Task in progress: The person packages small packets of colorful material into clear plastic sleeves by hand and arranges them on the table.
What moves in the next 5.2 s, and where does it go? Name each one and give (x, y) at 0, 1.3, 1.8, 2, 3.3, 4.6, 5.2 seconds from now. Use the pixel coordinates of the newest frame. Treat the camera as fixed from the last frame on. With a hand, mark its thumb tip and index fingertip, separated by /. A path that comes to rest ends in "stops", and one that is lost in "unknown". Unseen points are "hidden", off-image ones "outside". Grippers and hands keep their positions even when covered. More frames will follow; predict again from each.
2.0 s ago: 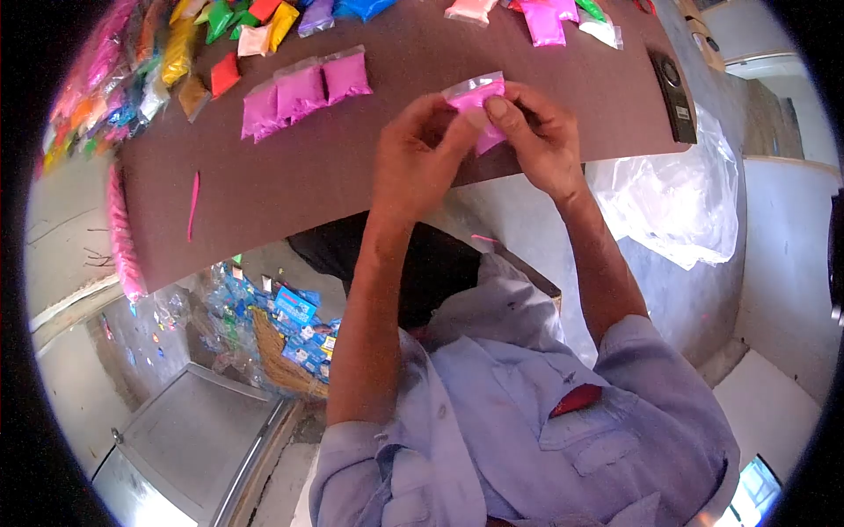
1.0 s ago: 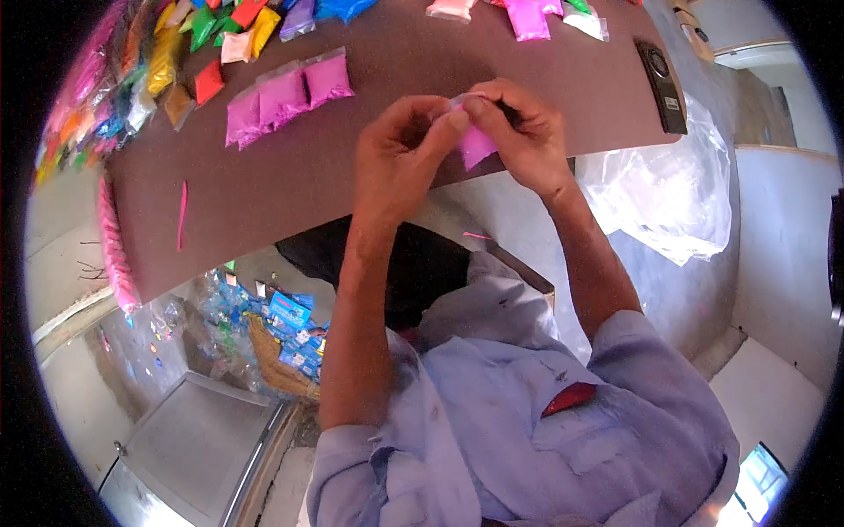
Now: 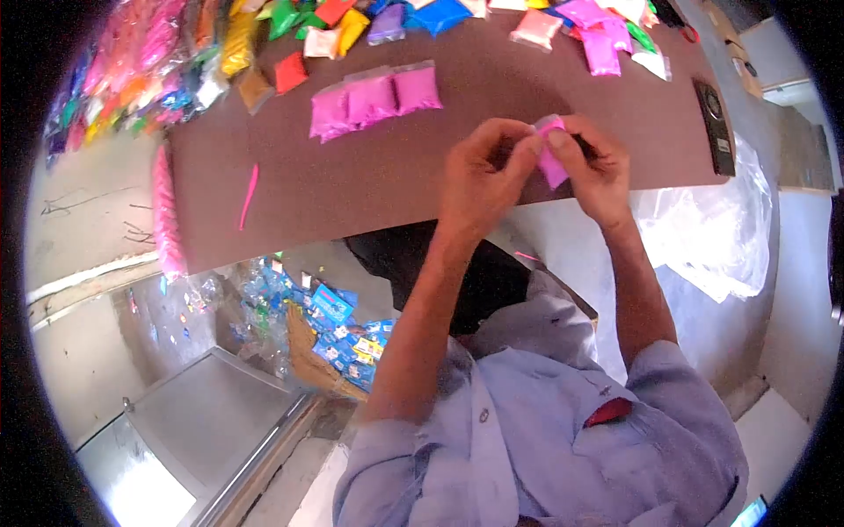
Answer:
small pink packet: (551, 153) (546, 156) (547, 148) (542, 146) (545, 150) (543, 153) (530, 141)
right hand: (551, 137)/(546, 133) (546, 156)/(544, 144) (547, 151)/(543, 140) (546, 149)/(544, 135) (552, 147)/(549, 141) (555, 131)/(550, 127) (546, 133)/(540, 132)

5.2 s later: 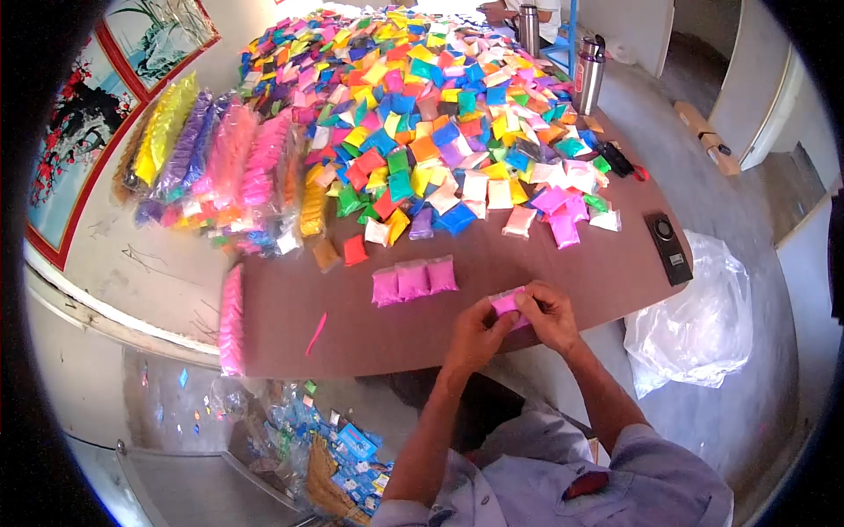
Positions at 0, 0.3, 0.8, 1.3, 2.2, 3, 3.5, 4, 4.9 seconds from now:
left hand: (514, 314)/(511, 303) (513, 317)/(509, 312) (500, 312)/(500, 307) (491, 306)/(493, 303) (493, 309)/(495, 306) (504, 314)/(501, 305) (506, 317)/(503, 306) (501, 313)/(501, 305) (497, 311)/(499, 309)

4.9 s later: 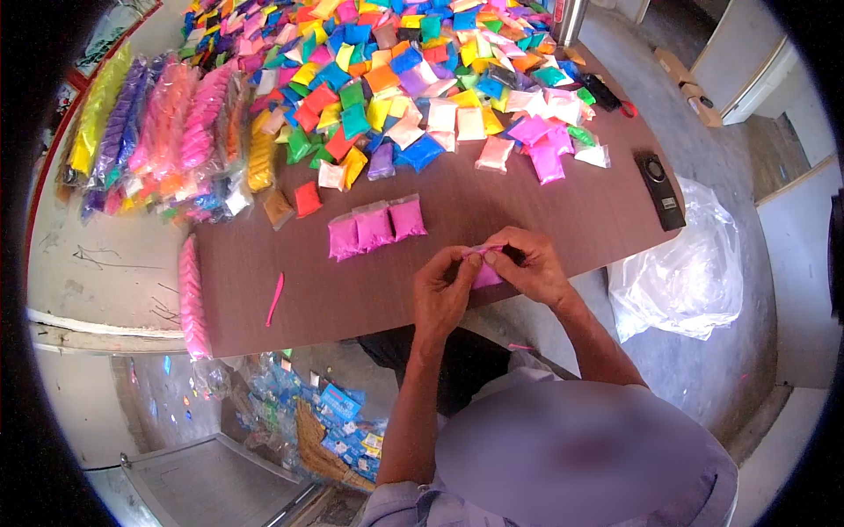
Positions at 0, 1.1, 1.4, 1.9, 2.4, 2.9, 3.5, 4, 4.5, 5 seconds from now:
small pink packet: (485, 266) (502, 259) (497, 260) (494, 260) (500, 259) (508, 256) (515, 253) stops
thin pink plastic tool: (274, 299) (274, 299) (274, 299) (274, 299) (274, 299) (278, 295) (281, 301) (283, 312) (325, 282) (495, 263)
left hand: (476, 258)/(477, 255) (306, 293)/(302, 294) (305, 293)/(300, 293) (306, 292)/(302, 293) (307, 294)/(303, 294) (286, 305)/(277, 303) (273, 314)/(269, 319) (284, 321)/(279, 326) (330, 307)/(325, 295) (496, 272)/(493, 263)
right hand: (490, 258)/(486, 252) (505, 288)/(503, 249) (500, 292)/(499, 246) (484, 302)/(484, 254) (494, 296)/(489, 254) (510, 279)/(511, 244) (519, 278)/(525, 249) (542, 269)/(550, 243) (539, 270)/(544, 244) (534, 277)/(534, 252)

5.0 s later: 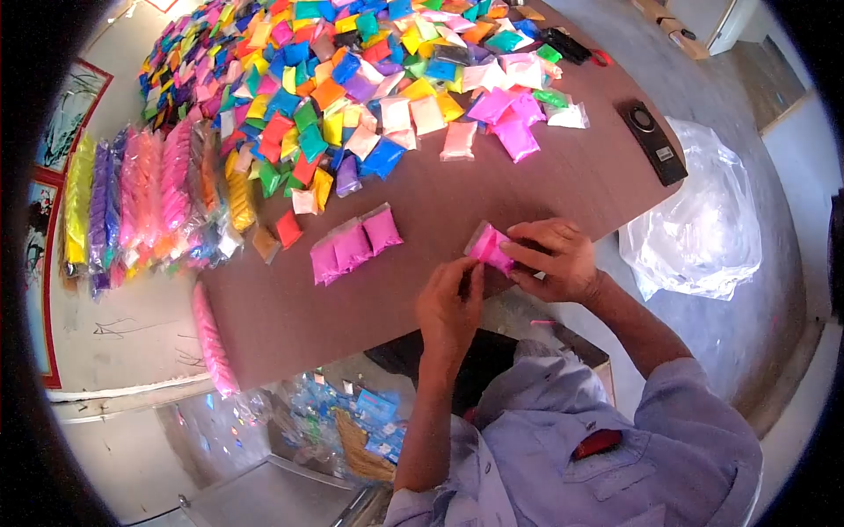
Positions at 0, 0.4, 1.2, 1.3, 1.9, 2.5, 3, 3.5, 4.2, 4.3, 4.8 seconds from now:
thin pink plastic tool: (480, 257) (458, 246) (492, 245) (485, 247) (458, 252) (450, 256) (465, 247) (474, 245) (490, 240) (483, 234) (474, 241)
left hand: (477, 271)/(473, 261) (455, 258)/(449, 254) (482, 253)/(475, 250) (482, 254)/(475, 249) (454, 261)/(448, 260) (448, 270)/(442, 268) (463, 261)/(457, 257) (461, 259)/(455, 255) (485, 246)/(480, 241) (473, 239)/(469, 235) (467, 248)/(462, 243)

